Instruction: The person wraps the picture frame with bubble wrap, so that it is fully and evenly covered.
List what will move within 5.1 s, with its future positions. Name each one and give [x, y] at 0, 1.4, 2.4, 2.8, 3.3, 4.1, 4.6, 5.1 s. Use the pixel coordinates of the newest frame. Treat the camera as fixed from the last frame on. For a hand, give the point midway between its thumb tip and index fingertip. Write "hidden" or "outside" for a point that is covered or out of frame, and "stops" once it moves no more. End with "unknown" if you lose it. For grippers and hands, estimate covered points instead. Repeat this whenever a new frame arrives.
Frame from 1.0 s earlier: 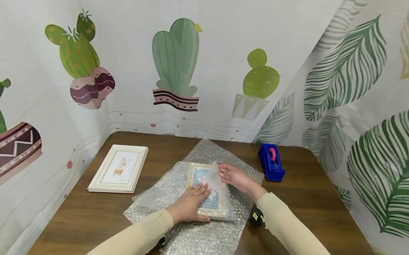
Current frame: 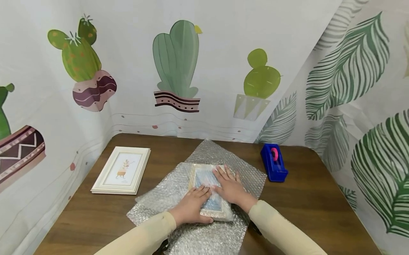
left hand: [212, 207] [213, 208] [211, 208] [209, 208] [207, 212] [209, 207] [188, 202] [178, 216]
right hand: [214, 179] [214, 172] [206, 183] [205, 182] [210, 178] [204, 184] stops

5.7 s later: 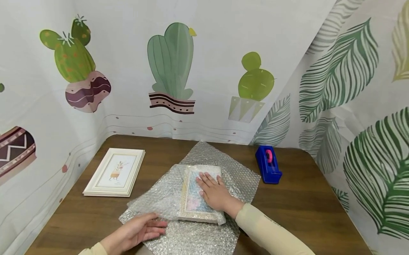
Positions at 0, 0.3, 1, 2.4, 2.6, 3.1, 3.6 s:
clear bubble wrap sheet: [188, 193] [189, 192] [197, 192] [187, 194] [188, 193] [197, 193] [201, 193]
left hand: [163, 219] [171, 213] [184, 193] [166, 176] [164, 179] [182, 176] [199, 184]

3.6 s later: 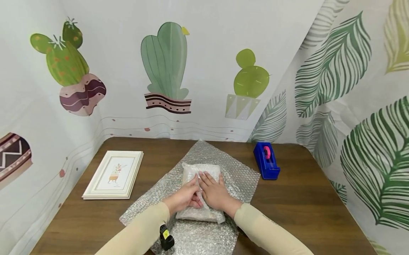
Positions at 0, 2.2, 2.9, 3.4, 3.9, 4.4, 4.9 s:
left hand: [198, 183] [200, 207] [191, 166] [191, 171] [204, 214] [210, 218] [210, 218]
right hand: [200, 185] [201, 183] [201, 183] [199, 185] [200, 184] [199, 185] [248, 160]

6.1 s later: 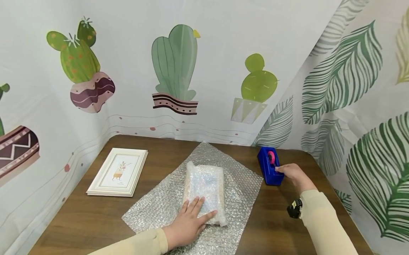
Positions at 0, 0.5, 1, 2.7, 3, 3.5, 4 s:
strip of clear tape: hidden [276, 168] [278, 156] [282, 180] [278, 178] stops
right hand: [277, 170] [279, 170] [282, 157] [286, 192] [276, 181] stops

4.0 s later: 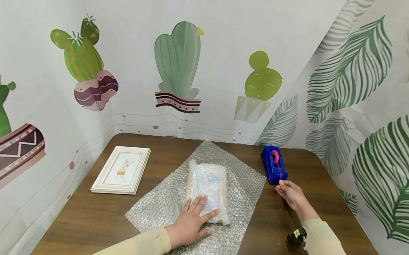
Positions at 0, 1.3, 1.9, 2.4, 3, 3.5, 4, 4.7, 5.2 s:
strip of clear tape: [281, 180] [279, 179] [234, 178] [208, 183] [197, 190] [195, 194] [195, 194] [201, 190] [209, 182]
right hand: [279, 182] [281, 174] [236, 178] [209, 183] [198, 190] [195, 195] [195, 194] [205, 189] [218, 178]

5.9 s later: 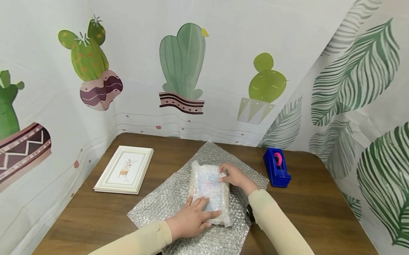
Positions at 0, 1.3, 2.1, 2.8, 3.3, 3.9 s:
cream picture frame with blue picture: [210, 194] [209, 194] [208, 195] [209, 194] [211, 188] [221, 179]
clear bubble wrap sheet: [210, 194] [209, 194] [208, 195] [209, 194] [211, 188] [221, 179]
left hand: [217, 221] [214, 216] [185, 201] [188, 207] [191, 204] [201, 194]
right hand: [220, 178] [224, 200] [228, 207] [227, 208] [232, 202] [244, 192]

